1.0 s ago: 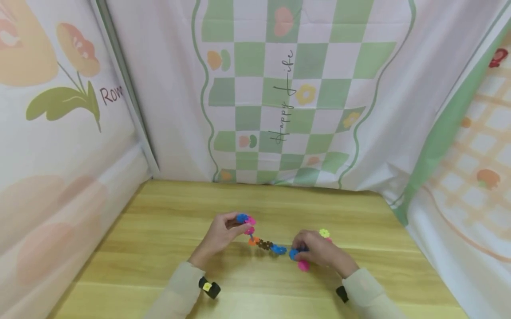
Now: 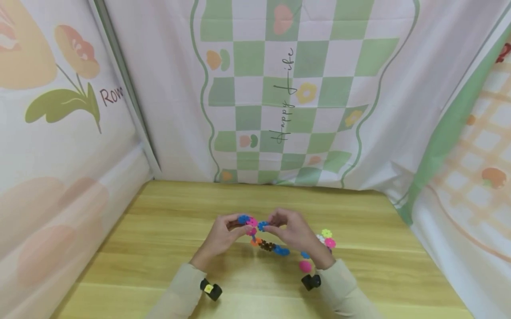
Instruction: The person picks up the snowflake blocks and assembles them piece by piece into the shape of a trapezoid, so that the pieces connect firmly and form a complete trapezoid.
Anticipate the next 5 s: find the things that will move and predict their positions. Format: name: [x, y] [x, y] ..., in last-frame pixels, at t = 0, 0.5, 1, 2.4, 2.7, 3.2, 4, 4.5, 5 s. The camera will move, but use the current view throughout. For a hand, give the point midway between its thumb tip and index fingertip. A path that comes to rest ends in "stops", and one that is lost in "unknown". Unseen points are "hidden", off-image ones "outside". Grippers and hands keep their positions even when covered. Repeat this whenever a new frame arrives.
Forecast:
blue snowflake block: [306, 254] [306, 254] [306, 254] [306, 252] [293, 233] [268, 226] [263, 226] [261, 225] [257, 229]
right hand: [275, 227] [274, 227] [272, 228] [315, 252] [303, 235] [280, 224] [276, 223] [275, 223] [272, 225]

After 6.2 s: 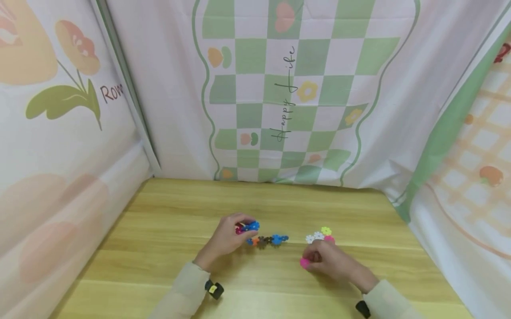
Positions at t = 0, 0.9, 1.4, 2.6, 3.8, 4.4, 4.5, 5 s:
pink snowflake block: [305, 262] [271, 223] [263, 223] stops
yellow snowflake block: [318, 255] [318, 255] [318, 255] [318, 255] [299, 237] [275, 224] [273, 224] [270, 225]
right hand: [313, 265] [280, 224] [272, 226] [304, 229] [309, 235] [287, 220] [285, 221] [282, 221]

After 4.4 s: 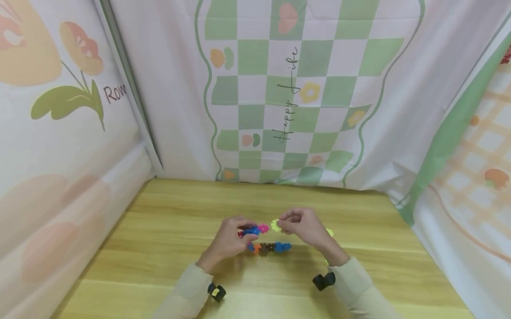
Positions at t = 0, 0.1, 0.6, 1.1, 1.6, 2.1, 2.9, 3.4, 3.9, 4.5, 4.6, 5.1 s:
yellow snowflake block: [276, 225] [274, 225] [272, 226] [270, 227] [262, 226] stops
white snowflake block: hidden hidden hidden hidden hidden [311, 241] [296, 220] [270, 219] stops
right hand: [289, 222] [287, 223] [284, 223] [283, 224] [287, 220] [322, 237] [305, 219] [281, 218] [275, 223] [321, 218] [327, 225] [329, 236]

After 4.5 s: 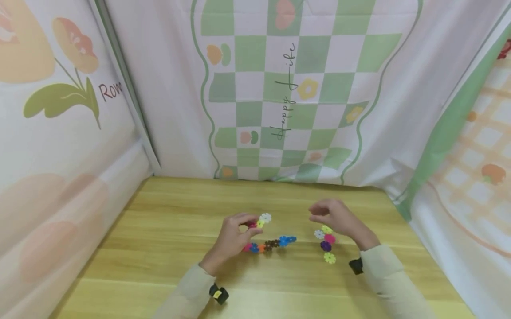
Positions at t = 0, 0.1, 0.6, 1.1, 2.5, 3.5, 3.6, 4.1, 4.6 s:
multicolored snowflake block chain: [261, 245] [261, 245] [260, 245] [260, 244] [261, 241] [257, 250] stops
pink snowflake block: hidden hidden hidden hidden [253, 230] [251, 240] stops
white snowflake block: [319, 234] [319, 234] [318, 234] [290, 214] [270, 219] [261, 216] stops
yellow snowflake block: [330, 258] [330, 258] [330, 258] [330, 258] [330, 258] [330, 258] [328, 257] [319, 250] [284, 216]
right hand: [319, 215] [325, 222] [327, 233] [301, 213] [280, 214] [339, 251] [341, 257] [331, 249] [297, 216]

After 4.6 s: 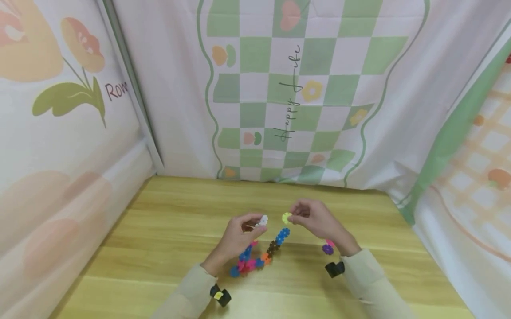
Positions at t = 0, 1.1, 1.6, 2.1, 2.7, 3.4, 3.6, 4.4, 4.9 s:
multicolored snowflake block chain: [257, 254] [256, 255] [256, 256] [255, 257] [250, 258] [246, 263] [246, 263] [268, 264] [266, 264]
pink snowflake block: [254, 244] [254, 244] [254, 244] [252, 244] [249, 247] [242, 252] [241, 250] [260, 252] [257, 253]
white snowflake block: hidden hidden hidden hidden hidden [247, 233] [246, 232] [260, 233] [256, 234]
white snowflake block: [263, 220] [264, 221] [264, 222] [262, 223] [260, 225] [250, 225] [248, 224] [259, 225] [256, 225]
yellow snowflake block: [287, 218] [286, 206] [271, 214] [267, 216] [262, 216] [252, 217] [248, 215] [258, 216] [256, 217]
purple snowflake block: [328, 249] [328, 249] [328, 249] [328, 249] [328, 249] [328, 249] [327, 248] [291, 222] [266, 223]
left hand: [277, 223] [277, 222] [278, 223] [276, 223] [273, 219] [261, 218] [257, 217] [267, 218] [265, 218]
right hand: [300, 218] [299, 204] [284, 213] [280, 214] [274, 214] [330, 235] [336, 246] [303, 225] [277, 225]

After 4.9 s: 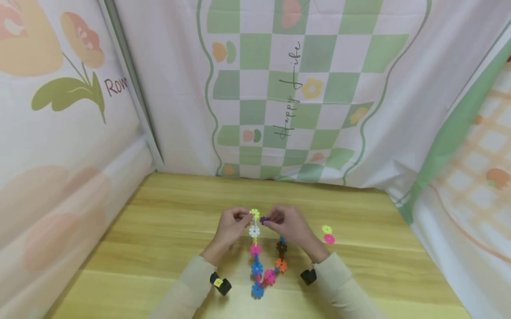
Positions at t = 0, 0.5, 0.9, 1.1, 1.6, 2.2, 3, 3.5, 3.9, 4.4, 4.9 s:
pink snowflake block: [330, 238] [330, 238] [330, 238] [330, 238] [330, 238] [329, 239] [275, 227] [265, 227] [264, 226] [263, 225] [262, 222]
right hand: [275, 223] [270, 224] [269, 222] [270, 222] [313, 225] [338, 240] [287, 226] [277, 225] [277, 225] [276, 225] [282, 219]

